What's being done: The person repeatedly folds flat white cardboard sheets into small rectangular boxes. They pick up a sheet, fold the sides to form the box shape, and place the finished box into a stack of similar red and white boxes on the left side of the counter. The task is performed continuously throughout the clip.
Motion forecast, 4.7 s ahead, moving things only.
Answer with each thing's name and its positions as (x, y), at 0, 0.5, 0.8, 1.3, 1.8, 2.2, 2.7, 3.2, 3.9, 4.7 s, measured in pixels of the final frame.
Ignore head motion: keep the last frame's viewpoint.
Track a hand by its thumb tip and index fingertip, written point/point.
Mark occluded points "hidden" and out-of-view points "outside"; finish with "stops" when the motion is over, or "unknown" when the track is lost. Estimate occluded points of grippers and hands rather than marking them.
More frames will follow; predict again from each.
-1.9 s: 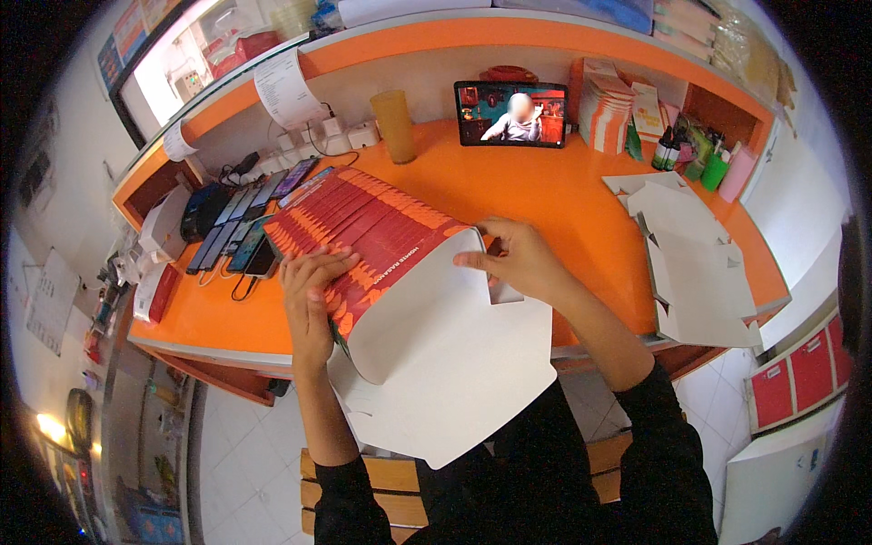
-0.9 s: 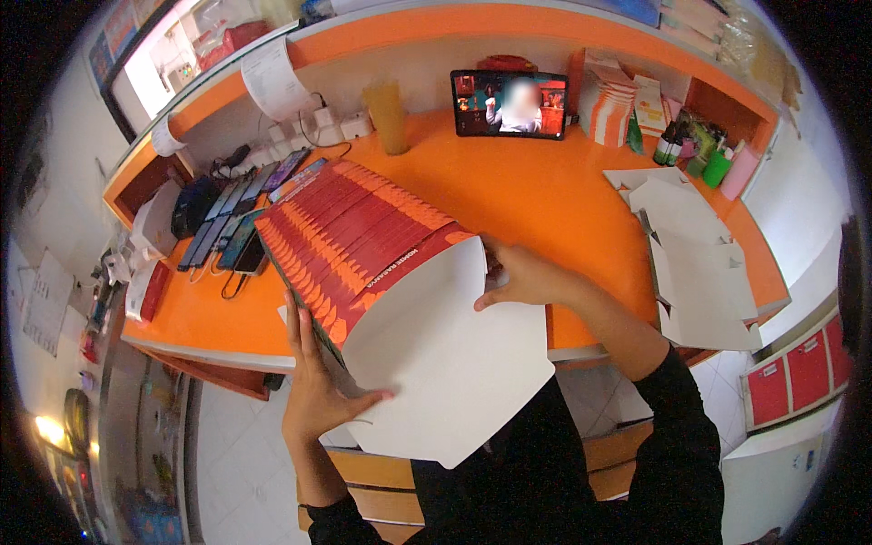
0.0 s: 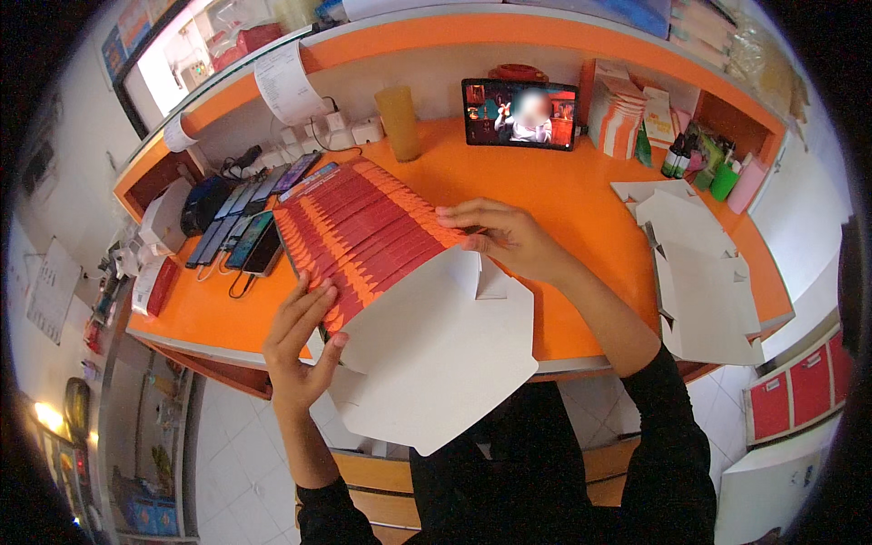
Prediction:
red and white cardboard box: (698, 275) (698, 275) (698, 275) (698, 275) (698, 275) (702, 273) (692, 262) (681, 217) (704, 236) (655, 260)
left hand: (348, 333)/(331, 292) (368, 364)/(315, 315) (594, 458)/(608, 417) (651, 391)/(666, 353) (650, 394)/(668, 357) (653, 394)/(669, 357) (695, 304)/(692, 293) (708, 293)/(712, 287) (682, 329)/(699, 303) (650, 314)/(658, 300)
right hand: (462, 248)/(444, 225) (597, 278)/(614, 232) (742, 354)/(764, 353) (769, 333)/(773, 333) (769, 325)/(774, 322) (777, 323)/(786, 324) (714, 334)/(716, 303) (679, 367)/(722, 280) (767, 296)/(769, 255) (671, 290)/(671, 274)

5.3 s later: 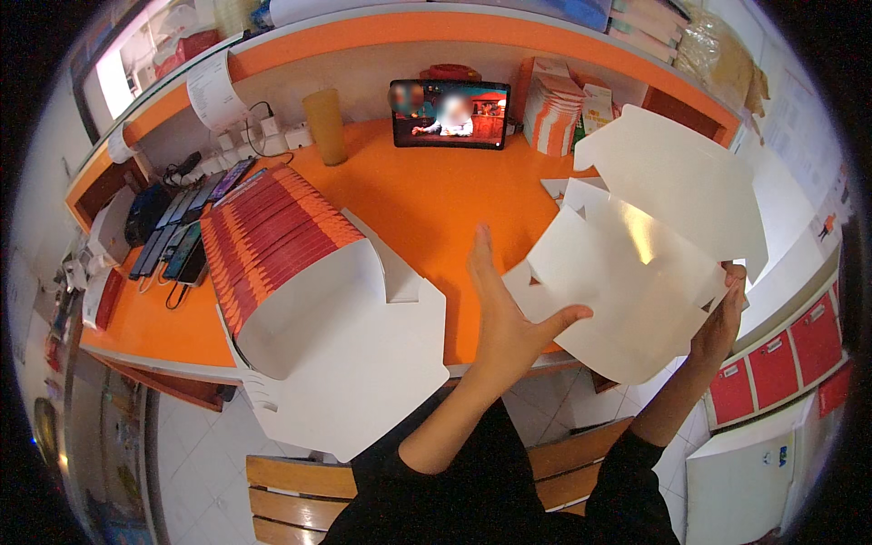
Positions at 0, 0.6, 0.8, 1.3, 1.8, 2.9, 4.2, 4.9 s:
red and white cardboard box: (629, 266) (606, 264) (599, 261) (629, 255) (596, 275) (596, 284) (560, 303) (586, 379)
left hand: (586, 314)/(493, 235) (588, 326)/(589, 311) (586, 320)/(589, 306) (598, 331)/(529, 241) (581, 371)/(605, 347) (625, 344)/(627, 336) (641, 374)/(652, 349) (509, 401)/(523, 342)
right hand: (730, 279)/(719, 269) (648, 286)/(647, 285) (626, 277)/(621, 272) (711, 267)/(695, 246) (708, 246)/(696, 229) (630, 336)/(628, 321) (613, 362)/(672, 312) (639, 396)/(693, 324)

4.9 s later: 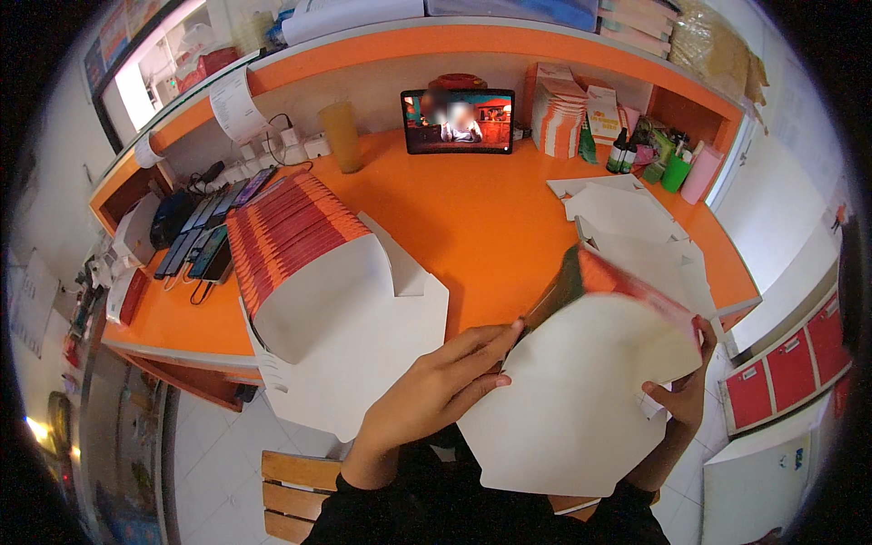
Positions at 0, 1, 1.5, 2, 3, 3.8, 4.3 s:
red and white cardboard box: (586, 368) (479, 397) (376, 344) (344, 343) (355, 330) (365, 327) (364, 329)
left hand: (506, 385)/(519, 328) (408, 416)/(379, 374) (318, 376)/(285, 345) (302, 357)/(242, 305) (321, 371)/(264, 300) (328, 363)/(268, 301) (324, 376)/(268, 307)
right hand: (644, 389)/(699, 316) (570, 391)/(576, 298) (445, 306)/(413, 228) (405, 303)/(386, 231) (388, 283)/(381, 234) (401, 293)/(400, 260) (403, 295)/(399, 250)

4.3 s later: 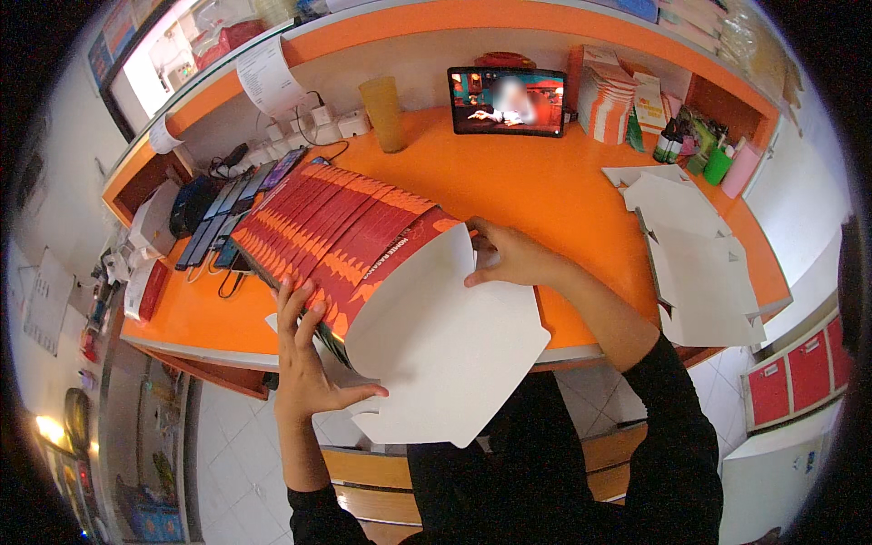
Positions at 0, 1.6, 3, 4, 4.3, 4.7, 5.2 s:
red and white cardboard box: (429, 324) (424, 343) stops
red and white cardboard box: (692, 256) (692, 256) (684, 234) (674, 263) (654, 250) (649, 244) (648, 241)
left hand: (382, 376)/(322, 304) (386, 414)/(303, 355) (691, 244)/(695, 240) (671, 312)/(680, 295) (655, 301)/(653, 296) (661, 302)/(660, 281) (682, 309)/(674, 279)
right hand: (465, 285)/(459, 237) (663, 267)/(678, 233) (689, 359)/(697, 351) (737, 253)/(728, 235) (690, 266)/(688, 262) (686, 288)/(682, 280) (687, 291)/(683, 280)

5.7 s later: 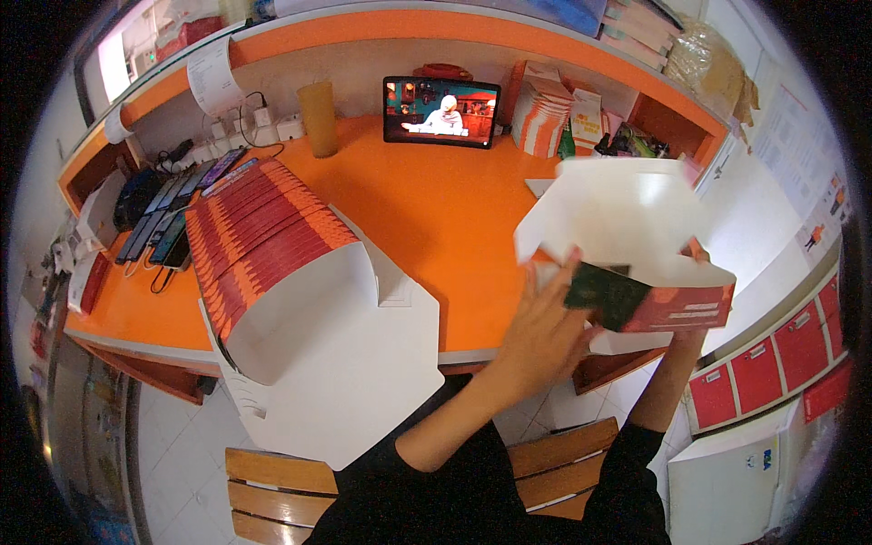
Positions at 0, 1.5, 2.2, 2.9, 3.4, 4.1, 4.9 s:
red and white cardboard box: (620, 245) (586, 271) (577, 275) (581, 291) (564, 319) (328, 365) (328, 364)
left hand: (598, 337)/(594, 288) (618, 328)/(628, 311) (621, 330)/(617, 335) (643, 379)/(667, 344) (647, 426)/(665, 380) (278, 360)/(244, 290) (263, 367)/(250, 299)
right hand: (715, 280)/(700, 249) (628, 320)/(642, 293) (610, 344)/(650, 322) (643, 369)/(661, 357) (638, 381)/(723, 308) (420, 333)/(402, 236) (406, 311)/(389, 247)

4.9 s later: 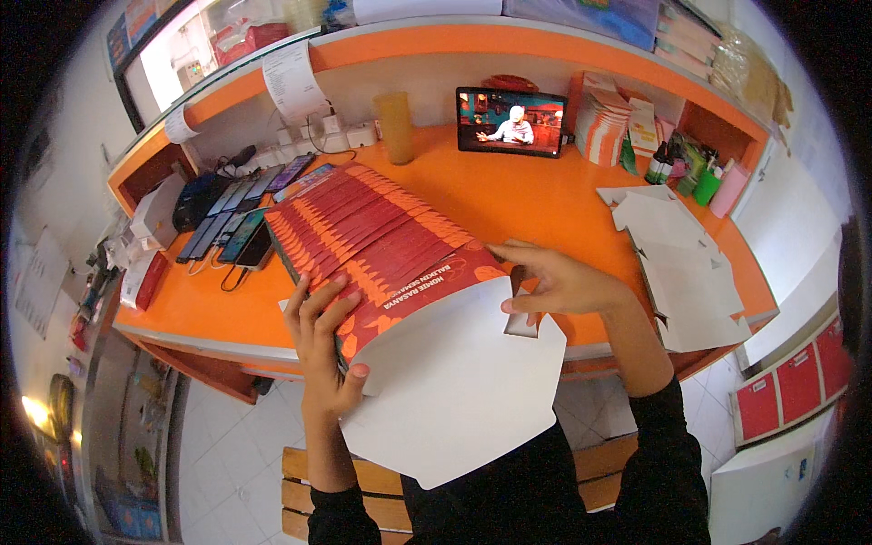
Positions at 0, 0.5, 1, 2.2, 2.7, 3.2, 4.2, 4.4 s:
red and white cardboard box: (443, 357) (444, 360) (438, 354) (434, 348) stops
red and white cardboard box: (684, 267) (684, 267) (684, 267) (684, 267) (684, 267) (684, 267) (695, 257) (662, 252)
left hand: (373, 361)/(353, 296) (370, 362)/(349, 297) (366, 366)/(345, 300) (385, 398)/(347, 306) (358, 365)/(343, 312) (434, 453)/(345, 395) (685, 364)/(674, 319) (671, 280)/(669, 272)
right hand: (505, 310)/(485, 250) (502, 303)/(475, 259) (486, 289)/(481, 283) (475, 316)/(468, 262) (480, 264)/(460, 234) (664, 289)/(686, 255) (761, 281)/(762, 275) (680, 336)/(677, 302)

